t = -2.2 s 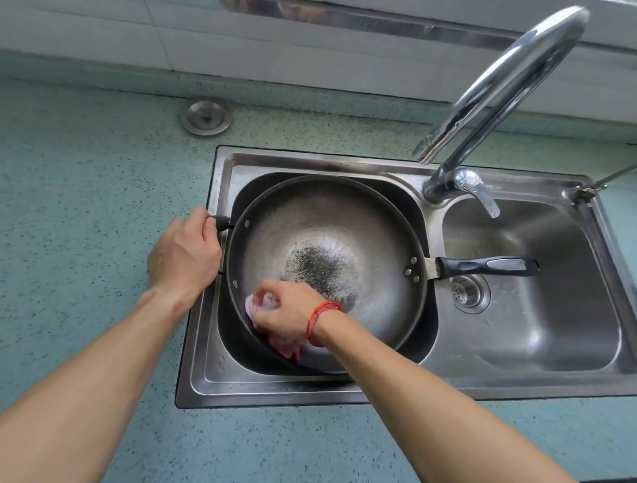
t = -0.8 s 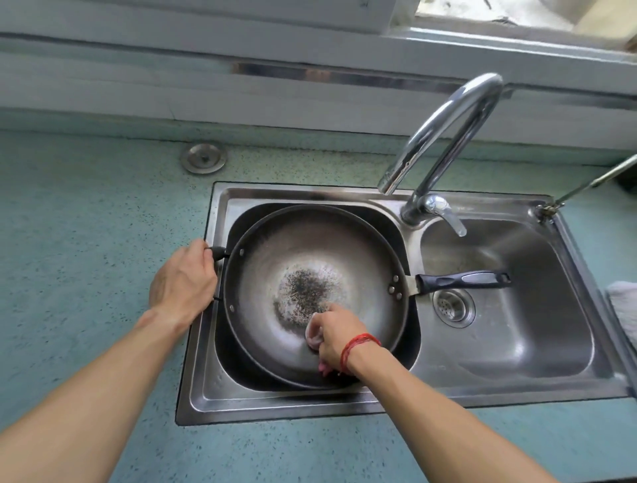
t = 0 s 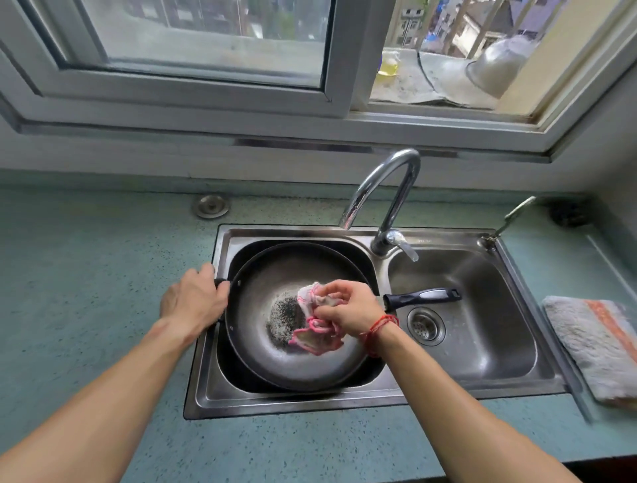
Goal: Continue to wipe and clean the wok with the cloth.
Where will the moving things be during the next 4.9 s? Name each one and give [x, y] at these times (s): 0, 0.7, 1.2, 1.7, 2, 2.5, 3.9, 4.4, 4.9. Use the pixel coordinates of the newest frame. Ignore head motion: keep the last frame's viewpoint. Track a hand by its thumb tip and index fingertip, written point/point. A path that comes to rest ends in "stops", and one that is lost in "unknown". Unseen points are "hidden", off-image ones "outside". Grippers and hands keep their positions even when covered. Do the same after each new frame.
white and pink checked cloth: [317, 321] [322, 266] [324, 258] [316, 241] [306, 254] [295, 233] [272, 288] [263, 285] [257, 290]
left hand: [222, 275]/[208, 283] [313, 234]/[338, 243] [304, 220]/[319, 223] [268, 211]/[277, 214] [278, 204]/[287, 199] [210, 198]/[230, 200] [219, 242]/[235, 242] [230, 239]/[243, 259] [228, 233]/[264, 258]
right hand: [316, 316]/[315, 301] [322, 249]/[326, 235] [365, 180]/[368, 173] [389, 195]/[399, 177] [335, 239]/[347, 269] [376, 245]/[371, 218] [332, 289]/[333, 295] [297, 253]/[296, 262] [251, 290]/[257, 257]

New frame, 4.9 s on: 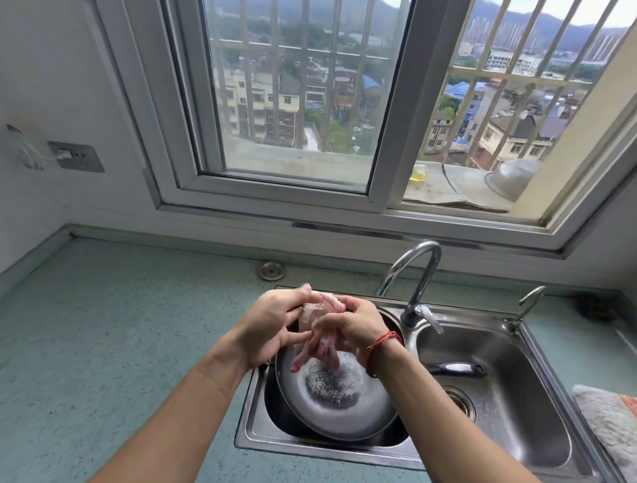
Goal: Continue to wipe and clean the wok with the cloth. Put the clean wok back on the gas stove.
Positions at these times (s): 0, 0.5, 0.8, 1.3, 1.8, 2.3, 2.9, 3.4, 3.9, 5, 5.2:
white and pink checked cloth: [318, 329] [296, 320] [273, 328] [251, 306] [251, 294] stops
left hand: [310, 286]/[329, 304] [286, 306]/[289, 303] [263, 313]/[265, 312] [239, 301]/[241, 296] [239, 283]/[234, 279] [238, 289]/[236, 285] [272, 316]/[267, 300] [281, 346]/[274, 334] [269, 346]/[257, 340] [268, 336]/[263, 338] [265, 333]/[260, 333]
right hand: [315, 328]/[319, 307] [306, 317]/[300, 303] [279, 326]/[282, 324] [252, 300]/[261, 298] [261, 287]/[261, 285] [274, 291]/[276, 287] [343, 322]/[345, 309] [441, 366]/[446, 351] [446, 381]/[450, 394] [431, 364]/[437, 369] [435, 361]/[439, 365]

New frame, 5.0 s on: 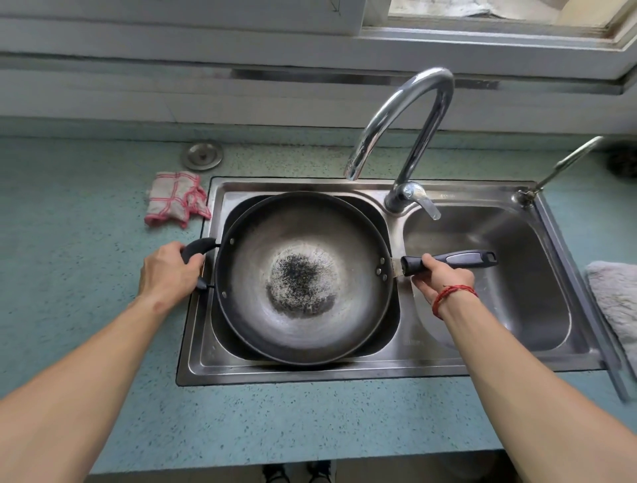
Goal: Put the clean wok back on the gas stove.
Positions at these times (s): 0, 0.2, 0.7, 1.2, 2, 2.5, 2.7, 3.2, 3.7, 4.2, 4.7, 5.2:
dark metal wok with black handles: [304, 278] [304, 279] [305, 295] [293, 332] [59, 453] outside outside outside hidden hidden hidden hidden
left hand: [199, 252]/[195, 254] [190, 251]/[186, 250] [149, 258]/[149, 259] [87, 297]/[99, 315] outside unknown
right hand: [421, 259]/[429, 264] [427, 257]/[432, 261] [464, 255]/[473, 264] [480, 273]/[485, 284] [271, 273]/[290, 280] outside outside outside unknown

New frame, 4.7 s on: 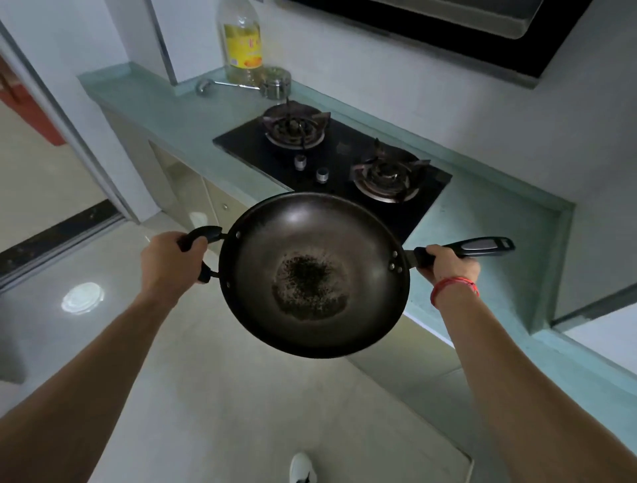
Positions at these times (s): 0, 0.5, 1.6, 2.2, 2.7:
dark metal wok with black handles: [314, 275] [300, 215] [381, 148] [391, 141] [393, 143]
left hand: [199, 239]/[203, 248] [212, 174]/[215, 185] [331, 104]/[331, 108] [348, 102]/[347, 104] [351, 105]/[350, 108]
right hand: [428, 250]/[432, 253] [403, 207]/[405, 210] [461, 170]/[465, 170] [463, 166]/[465, 168] [461, 164]/[464, 167]

